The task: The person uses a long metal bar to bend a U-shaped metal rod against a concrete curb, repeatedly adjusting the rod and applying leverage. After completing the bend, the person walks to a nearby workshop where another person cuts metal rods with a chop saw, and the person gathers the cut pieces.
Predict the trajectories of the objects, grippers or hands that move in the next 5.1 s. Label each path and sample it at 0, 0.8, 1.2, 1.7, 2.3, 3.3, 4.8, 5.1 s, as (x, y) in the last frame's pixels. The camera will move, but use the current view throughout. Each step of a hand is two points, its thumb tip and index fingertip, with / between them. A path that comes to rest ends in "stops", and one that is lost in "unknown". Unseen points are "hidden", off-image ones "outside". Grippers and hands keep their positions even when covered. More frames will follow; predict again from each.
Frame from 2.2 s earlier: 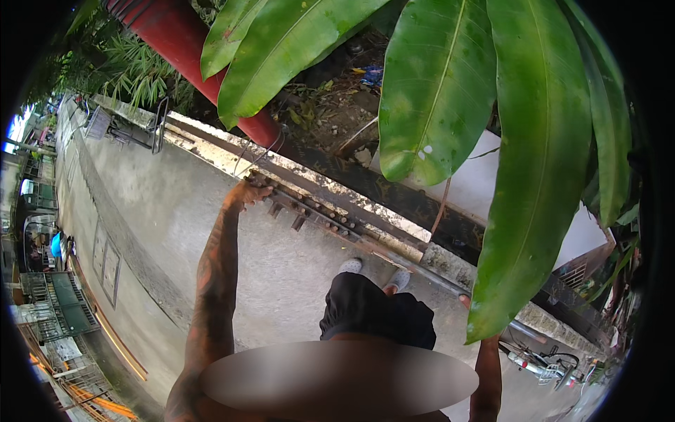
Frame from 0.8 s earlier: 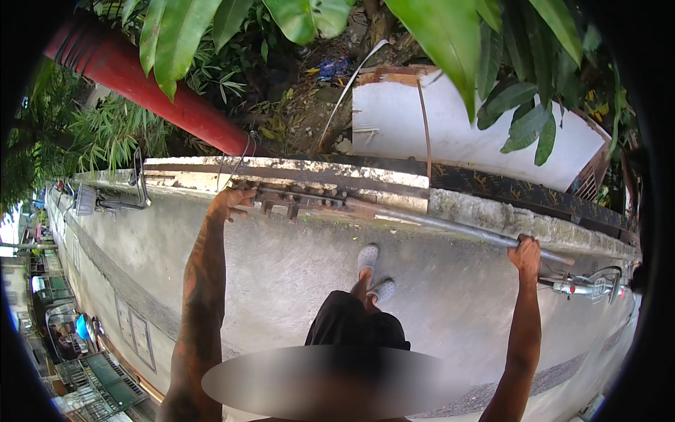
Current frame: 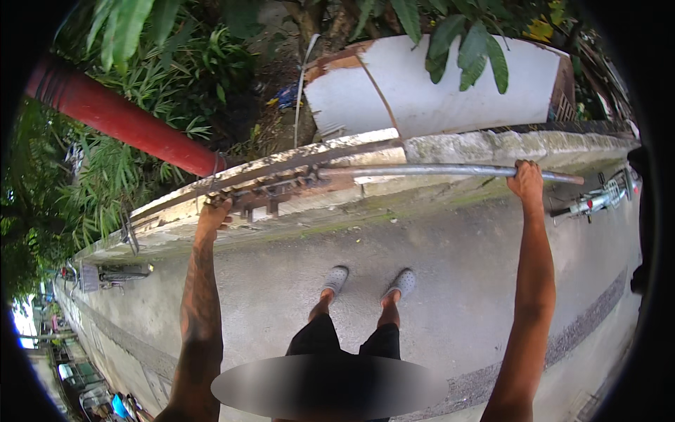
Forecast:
long metal pipe: (454, 170) (355, 328) (335, 345) (348, 359) (339, 337) (365, 317) (330, 354) (387, 352)
bent steel rod: (269, 185) (268, 181) (277, 182) (292, 172) (281, 184) (285, 181) (278, 184) (278, 187)
left hand: (233, 202)/(228, 208) (347, 342)/(348, 340) (337, 340)/(337, 338) (339, 389)/(338, 386) (335, 339)/(337, 333) (356, 345)/(355, 346) (252, 193)/(257, 203) (245, 197)/(259, 212)
right hand: (510, 173)/(516, 166) (338, 388)/(358, 391) (324, 408)/(326, 416) outside (332, 402)/(341, 406) (345, 404)/(353, 416) unknown

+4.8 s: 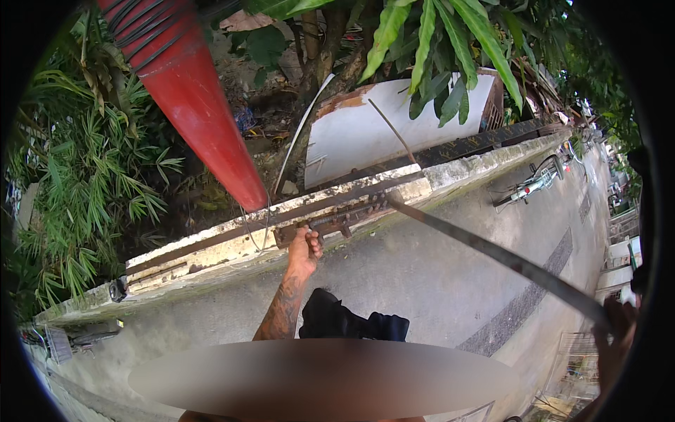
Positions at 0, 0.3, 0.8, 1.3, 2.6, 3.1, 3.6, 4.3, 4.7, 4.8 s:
long metal pipe: (517, 264) (459, 310) (488, 292) (487, 275) (461, 171) (444, 186) (441, 192) stops
bent steel rod: (337, 214) (342, 216) (330, 214) (361, 206) (348, 228) (344, 240) stops
left hand: (308, 225)/(318, 233) (308, 229)/(321, 241) (297, 222)/(308, 241) (341, 214)/(343, 233) (354, 248)/(361, 259) (350, 253)/(359, 265) (348, 255)/(354, 268) (351, 254)/(358, 266) stops
right hand: (589, 353)/(602, 332) (496, 411)/(508, 406) (548, 374)/(563, 359) (536, 330)/(545, 325) (505, 166)/(507, 157) (491, 177)/(493, 171) (492, 184)/(494, 178) stops

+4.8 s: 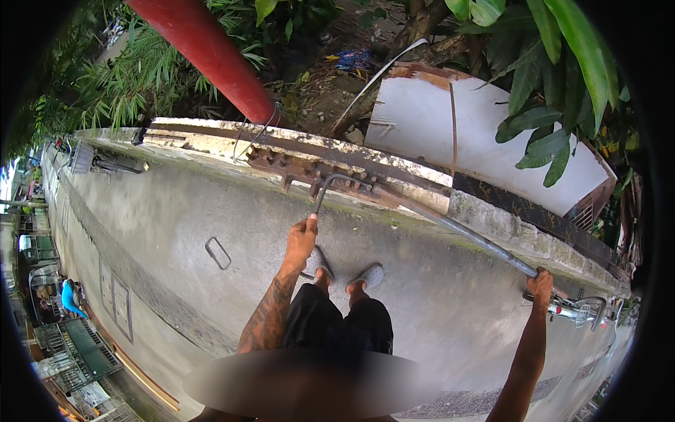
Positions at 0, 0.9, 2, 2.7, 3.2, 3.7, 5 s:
long metal pipe: (477, 238) (406, 315) (330, 344) (380, 320) (359, 328) (419, 402) (472, 204)
bent steel rod: (320, 199) (329, 192) (333, 196) (332, 207) (323, 198) (357, 201) (280, 200)
left hand: (315, 214)/(316, 232) (324, 197)/(324, 217) (330, 207)/(328, 228) (330, 213)/(332, 236) (323, 207)/(325, 230) (347, 191)/(346, 206) (261, 152)/(268, 163)
right hand: (530, 275)/(537, 270) (396, 384)/(400, 389) (286, 404)/(289, 409) (357, 397)/(359, 403) (332, 406)/(340, 411) outside (536, 258)/(557, 257)

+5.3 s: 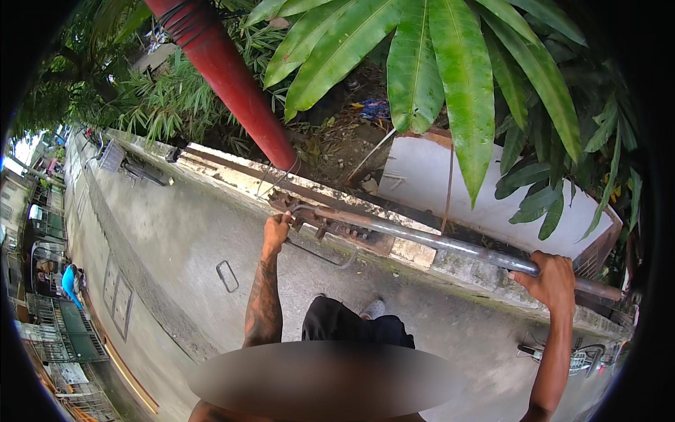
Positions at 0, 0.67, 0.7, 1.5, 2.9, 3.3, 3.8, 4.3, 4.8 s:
long metal pipe: (464, 249) (464, 268) (464, 269) (464, 282) (463, 282) (463, 283) (466, 286) (356, 359) (267, 369)
bent steel rod: (301, 237) (322, 228) (318, 230) (314, 236) (311, 235) (312, 234) (320, 232) (330, 227) (329, 227)
left hand: (290, 212)/(292, 222) (291, 210)/(292, 219) (293, 208)/(293, 217) (288, 209)/(289, 219) (285, 208)/(286, 218) (285, 210)/(285, 217) (322, 264)/(311, 251) (336, 252)/(321, 240) (339, 257)/(333, 243)

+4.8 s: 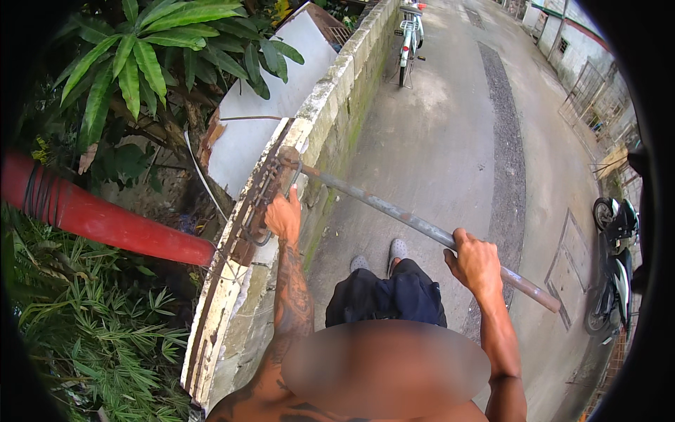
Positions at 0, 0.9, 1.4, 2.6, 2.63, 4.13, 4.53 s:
long metal pipe: (424, 227) (393, 106) (335, 139) (313, 51) (318, 50) (342, 111) (352, 111)
bent steel rod: (267, 200) (250, 186) (230, 175) (308, 182) (310, 181) (308, 201) (308, 197)
left hand: (294, 187)/(284, 201) (267, 176)/(259, 197) (255, 165)/(262, 182) (308, 172)/(323, 178) (308, 171)/(324, 177) (300, 177)/(310, 187) (300, 173)/(312, 183)
right hand: (451, 253)/(461, 247) (455, 95)/(442, 83) (429, 131)/(435, 122) (330, 41)/(322, 38) (333, 37)/(326, 34) (383, 82)/(386, 79) (387, 81)/(389, 78)

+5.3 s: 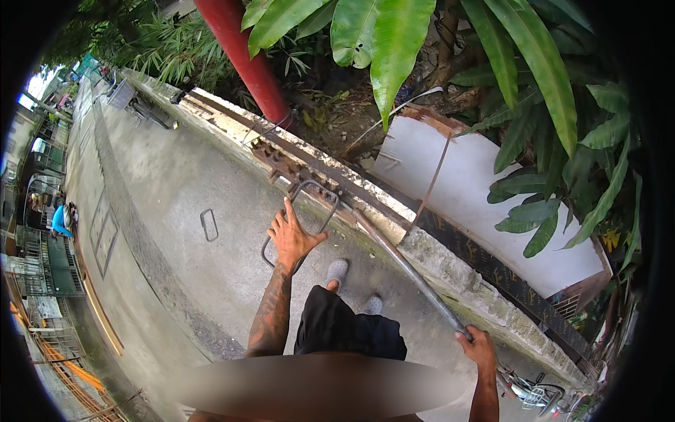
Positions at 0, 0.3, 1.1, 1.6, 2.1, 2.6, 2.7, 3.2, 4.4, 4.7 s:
left hand: (322, 237)/(286, 199) (317, 240)/(287, 201) (320, 243)/(290, 203) (321, 243)/(290, 202) (324, 245)/(292, 203) (330, 238)/(290, 202) (311, 218)/(289, 206) (302, 207)/(291, 216) (329, 238)/(297, 197) (327, 236)/(296, 195)
right hand: (456, 335)/(466, 336) (464, 326)/(474, 323) (458, 318)/(468, 317) (459, 314)/(469, 312) (460, 319)/(469, 320) (458, 322)/(467, 321) (457, 322)/(468, 321) (458, 322)/(467, 322) (455, 322)/(465, 321) (451, 323)/(461, 323)

